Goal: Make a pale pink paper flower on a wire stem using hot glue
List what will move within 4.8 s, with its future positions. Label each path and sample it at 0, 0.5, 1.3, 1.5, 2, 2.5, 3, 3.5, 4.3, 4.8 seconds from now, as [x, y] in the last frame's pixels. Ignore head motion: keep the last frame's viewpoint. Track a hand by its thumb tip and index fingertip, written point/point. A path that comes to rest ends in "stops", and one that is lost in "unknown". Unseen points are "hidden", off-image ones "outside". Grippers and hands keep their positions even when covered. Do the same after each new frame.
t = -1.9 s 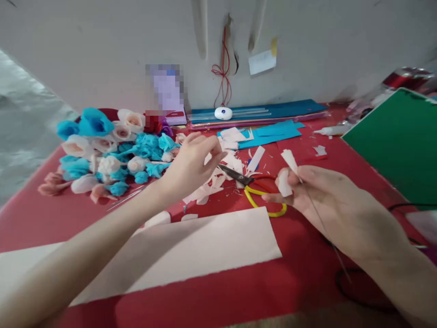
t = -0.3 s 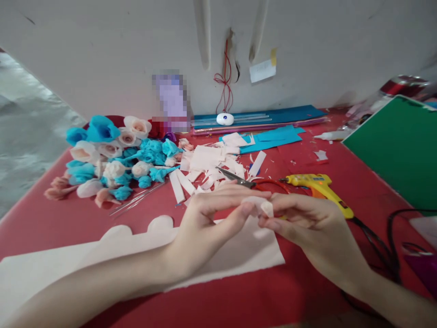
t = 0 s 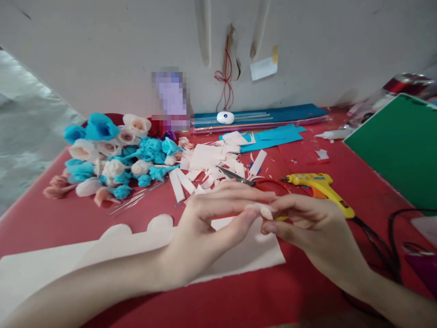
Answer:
left hand: [258, 211]/[280, 216] [268, 226]/[280, 229] [257, 216]/[274, 219] [257, 216]/[275, 221] [246, 198]/[262, 197] [262, 224]/[272, 221] [264, 225]/[270, 225] [259, 219]/[266, 216] [261, 221]/[271, 219] [259, 223]/[267, 217]
right hand: [258, 225]/[263, 218] [257, 239]/[264, 229] [258, 228]/[251, 220] [260, 228]/[251, 224] [265, 221]/[263, 224] [263, 232]/[261, 236] [259, 233]/[259, 233] [261, 225]/[251, 226] [257, 227]/[253, 214] [256, 227]/[250, 213]

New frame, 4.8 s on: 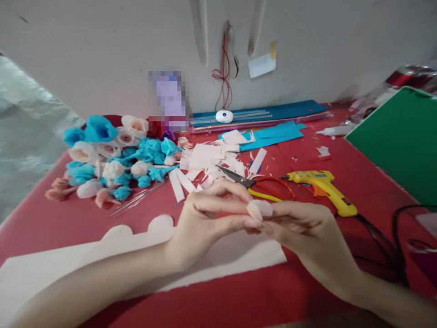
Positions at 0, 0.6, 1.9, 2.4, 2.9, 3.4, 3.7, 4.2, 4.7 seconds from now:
pale pink paper flower on wire stem: [259, 211] [257, 210] [259, 211] [260, 212] [258, 208] [264, 208] [262, 214] [257, 230] [261, 254]
left hand: [258, 222]/[265, 216] [256, 221]/[260, 215] [261, 230]/[263, 222] [255, 221]/[265, 222] [253, 217]/[263, 218] [245, 209]/[266, 217] [255, 221]/[268, 222] [260, 236]/[266, 234] [252, 240]/[256, 256]
right hand: [255, 226]/[248, 212] [253, 223]/[247, 214] [257, 229]/[246, 219] [258, 231]/[253, 232] [259, 227]/[249, 227] [265, 225]/[255, 220] [263, 228]/[253, 228] [267, 240]/[258, 245] [281, 256]/[273, 265]

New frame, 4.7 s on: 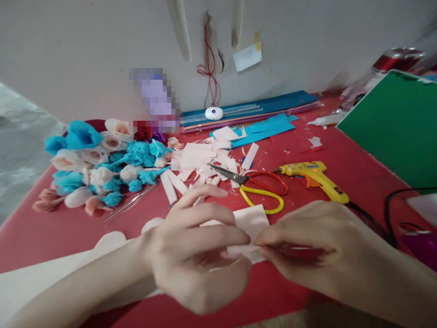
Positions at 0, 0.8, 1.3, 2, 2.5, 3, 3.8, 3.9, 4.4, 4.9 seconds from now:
pale pink paper flower on wire stem: [247, 251] [254, 248] [251, 249] [252, 248] [252, 247] [252, 249] [248, 224] [245, 222] [240, 231] [239, 232]
yellow hot glue gun: [314, 175] [314, 175] [314, 175] [314, 175] [314, 175] [314, 175] [314, 175] [317, 175] [332, 152] hidden
left hand: [237, 238]/[241, 253] [238, 249]/[244, 256] [242, 252]/[249, 263] [245, 259]/[252, 271] [240, 251]/[237, 265] unknown
right hand: [269, 251]/[260, 261] [274, 249]/[259, 252] [266, 248]/[256, 247] [262, 247]/[253, 252] [262, 254]/[256, 260] [262, 249]/[252, 255] [323, 173]/[329, 168] [322, 178]/[324, 182] [340, 174]/[344, 163] [325, 222]/[358, 221]

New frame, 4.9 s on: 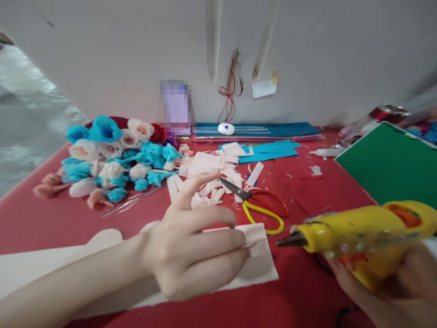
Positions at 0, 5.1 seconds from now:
left hand: [244, 242]/[235, 256] [245, 240]/[242, 249]

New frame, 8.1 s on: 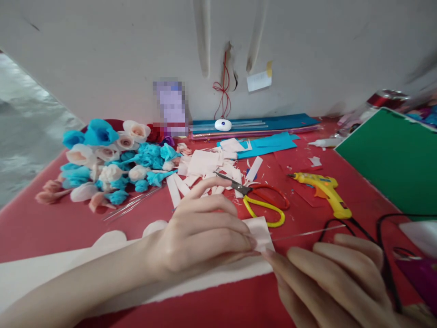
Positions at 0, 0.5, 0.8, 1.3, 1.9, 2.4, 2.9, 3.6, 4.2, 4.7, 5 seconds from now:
pale pink paper flower on wire stem: [262, 245] [262, 244] [262, 244] [263, 244] [259, 245] [263, 245] [265, 244] [266, 237] [260, 231] [261, 229] [257, 232]
left hand: [252, 240]/[254, 245] [255, 244]/[255, 247] [254, 243]/[255, 248] [246, 244]/[255, 248] [248, 246]/[251, 254] [252, 248]/[258, 251] [249, 247]/[260, 251] [255, 245]/[267, 247] [257, 246]/[264, 223] [268, 250]/[273, 247] [264, 246]/[275, 239]
right hand: [287, 274]/[267, 261] [299, 283]/[266, 256] [292, 272]/[266, 255] unknown

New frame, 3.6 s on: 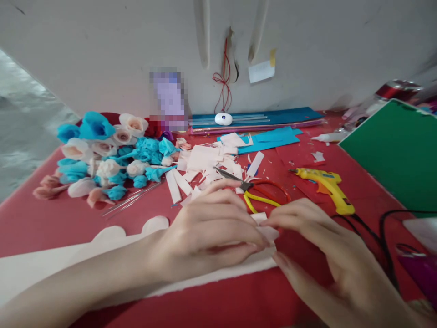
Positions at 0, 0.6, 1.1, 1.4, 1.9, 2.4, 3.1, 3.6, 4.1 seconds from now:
pale pink paper flower on wire stem: [268, 234] [262, 228] [263, 226] [258, 229] [259, 231] [256, 229] [257, 232] [257, 232] [253, 233]
left hand: [256, 243]/[269, 245] [258, 243]/[266, 220] [269, 247]/[275, 245] [266, 243]/[278, 237] [263, 243]/[276, 242] [265, 241]/[271, 243] [270, 254]/[274, 236] [261, 243]/[275, 214] [246, 239]/[268, 212]
right hand: [284, 250]/[274, 226] [275, 242]/[267, 241] [275, 241]/[271, 247] [270, 242]/[264, 256] [265, 240]/[275, 274] [263, 241]/[276, 277] [266, 244]/[276, 274] [271, 243]/[275, 256] [265, 243]/[268, 256]

